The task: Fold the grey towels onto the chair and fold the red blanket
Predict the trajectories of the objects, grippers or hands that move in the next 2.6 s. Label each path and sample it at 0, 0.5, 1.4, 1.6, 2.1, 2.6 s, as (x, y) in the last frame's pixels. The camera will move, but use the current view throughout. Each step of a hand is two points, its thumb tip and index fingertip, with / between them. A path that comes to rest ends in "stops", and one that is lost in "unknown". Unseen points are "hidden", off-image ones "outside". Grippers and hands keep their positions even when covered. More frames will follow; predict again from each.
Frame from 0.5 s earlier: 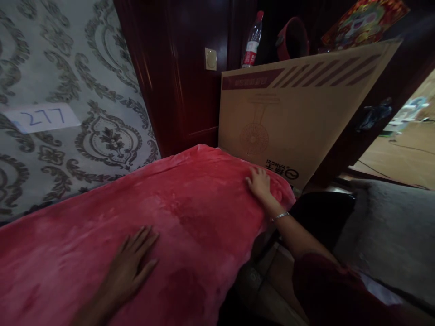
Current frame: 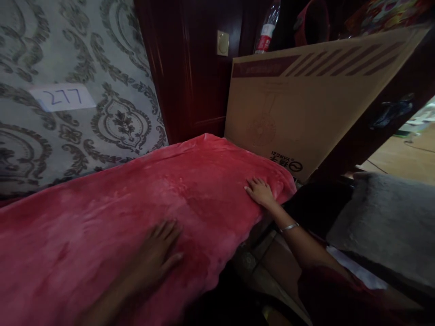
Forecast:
red plush blanket: (136, 214) (133, 224) (146, 224) (150, 232) (137, 242) (145, 268)
left hand: (177, 257)/(181, 230) (185, 287)/(204, 263) (198, 285)/(210, 266) (201, 294)/(216, 277) (210, 315)/(224, 293) outside/(187, 310)
right hand: (246, 188)/(247, 180) (251, 235)/(241, 208) (271, 207)/(268, 211) (280, 204)/(277, 204) (275, 224)/(269, 228) (242, 278)/(238, 269)

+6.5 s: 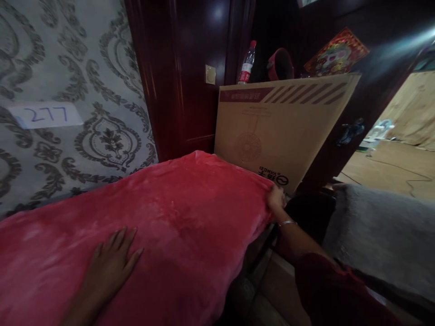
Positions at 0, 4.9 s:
left hand: (136, 251)/(133, 232) (59, 271)/(57, 254)

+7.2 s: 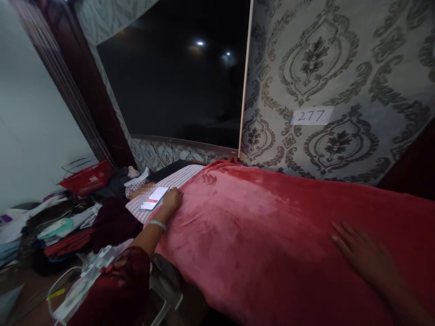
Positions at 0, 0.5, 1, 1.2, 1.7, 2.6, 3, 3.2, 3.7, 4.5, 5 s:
red plush blanket: (289, 234) (288, 233) (288, 232) (289, 230) (288, 231) (298, 233) stops
left hand: (180, 193)/(177, 193) (176, 192)/(176, 192) (178, 191)/(179, 190) (210, 192)/(210, 184) (197, 186)/(194, 181) (219, 176)/(214, 170) (227, 177)/(223, 171) (220, 172)/(212, 170) (272, 192)/(269, 184) stops

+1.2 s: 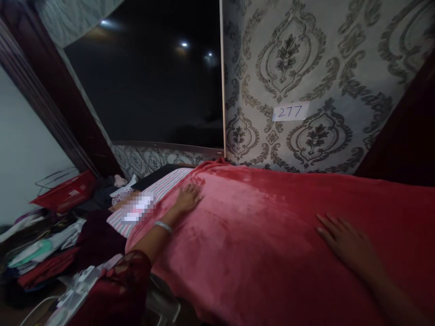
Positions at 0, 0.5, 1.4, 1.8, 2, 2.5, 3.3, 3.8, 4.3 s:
red plush blanket: (279, 228) (278, 229) (288, 229) stops
left hand: (198, 197)/(198, 188) (185, 191)/(182, 186) (208, 179)/(203, 173) (215, 179)/(212, 173) (208, 175)/(201, 173) (260, 191)/(257, 183) (257, 192)/(260, 186) (258, 191)/(259, 185) (261, 189)/(260, 182)
right hand: (320, 230)/(317, 217) (319, 229)/(317, 216) (317, 228)/(316, 215) (318, 226)/(316, 214) (317, 224)/(315, 212) (317, 222)/(316, 210) (278, 200)/(277, 190) (368, 208)/(373, 202) (329, 199)/(328, 189)

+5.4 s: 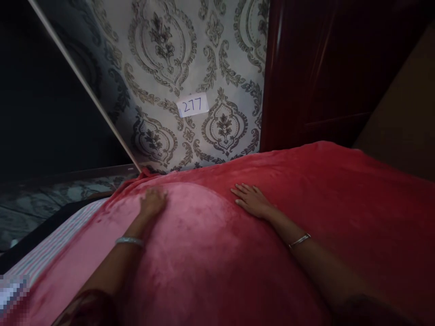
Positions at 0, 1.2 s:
left hand: (180, 193)/(177, 188) (208, 204)/(207, 193)
right hand: (235, 200)/(231, 190) (278, 184)/(280, 176)

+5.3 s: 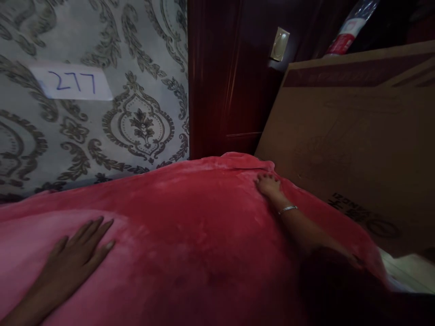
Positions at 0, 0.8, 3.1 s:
red plush blanket: (150, 255) (147, 277) outside
right hand: (250, 179)/(252, 175) (215, 241)/(209, 218) (217, 248)/(214, 224)

